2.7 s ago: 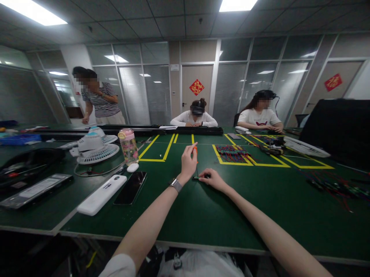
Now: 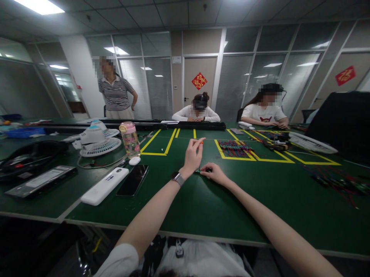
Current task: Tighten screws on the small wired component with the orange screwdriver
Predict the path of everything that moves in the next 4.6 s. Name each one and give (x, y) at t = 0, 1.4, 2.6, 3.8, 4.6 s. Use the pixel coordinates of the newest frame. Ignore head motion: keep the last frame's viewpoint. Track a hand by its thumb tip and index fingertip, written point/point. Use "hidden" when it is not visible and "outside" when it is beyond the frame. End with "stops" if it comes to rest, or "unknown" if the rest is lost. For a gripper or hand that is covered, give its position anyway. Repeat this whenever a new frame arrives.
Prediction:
left hand: (201, 144)/(206, 139) (200, 143)/(204, 137) (202, 144)/(204, 138) (198, 143)/(202, 136) (199, 143)/(198, 137)

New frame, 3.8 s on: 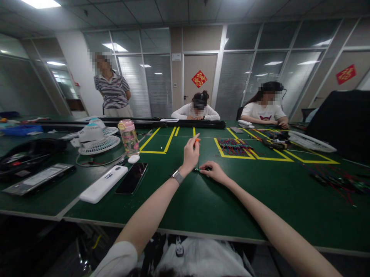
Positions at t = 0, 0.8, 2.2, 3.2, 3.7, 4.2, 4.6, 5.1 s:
orange screwdriver: (198, 148) (195, 148) (193, 144) (193, 161) (195, 164) (195, 161) (194, 163) (194, 160)
left hand: (198, 141)/(201, 135) (198, 141)/(198, 135) (193, 136)/(192, 130) (199, 167)/(195, 166) (200, 170)/(197, 168) (199, 166)/(197, 165) (197, 165)/(196, 165) (197, 163)/(196, 163)
right hand: (201, 171)/(199, 170) (201, 171)/(199, 169) (200, 165)/(200, 162) (200, 165)/(197, 164) (200, 166)/(198, 168) (201, 173)/(199, 165) (201, 174)/(199, 162) (201, 170)/(199, 167)

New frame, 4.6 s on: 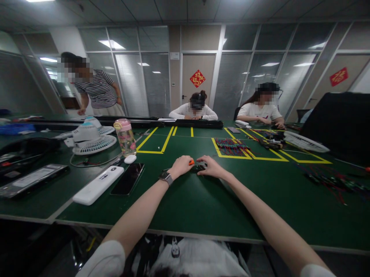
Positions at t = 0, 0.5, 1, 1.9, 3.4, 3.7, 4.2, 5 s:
small wired circuit component: (199, 167) (197, 167) (230, 171) (300, 174) (301, 174) stops
right hand: (198, 174)/(196, 162) (198, 170)/(196, 167) (228, 173)/(227, 171) (297, 174)/(302, 179) (300, 173)/(312, 174) (299, 170)/(313, 174) (230, 151)/(229, 151) (217, 147)/(217, 144)

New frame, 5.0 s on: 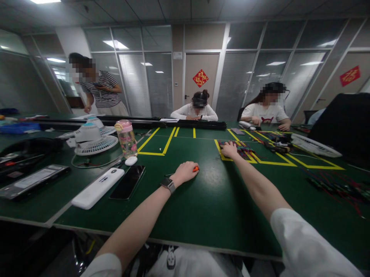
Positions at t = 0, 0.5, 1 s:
small wired circuit component: (222, 146) (219, 149) (204, 165)
right hand: (220, 150)/(220, 147) (218, 149)/(215, 147) (203, 167)/(202, 166)

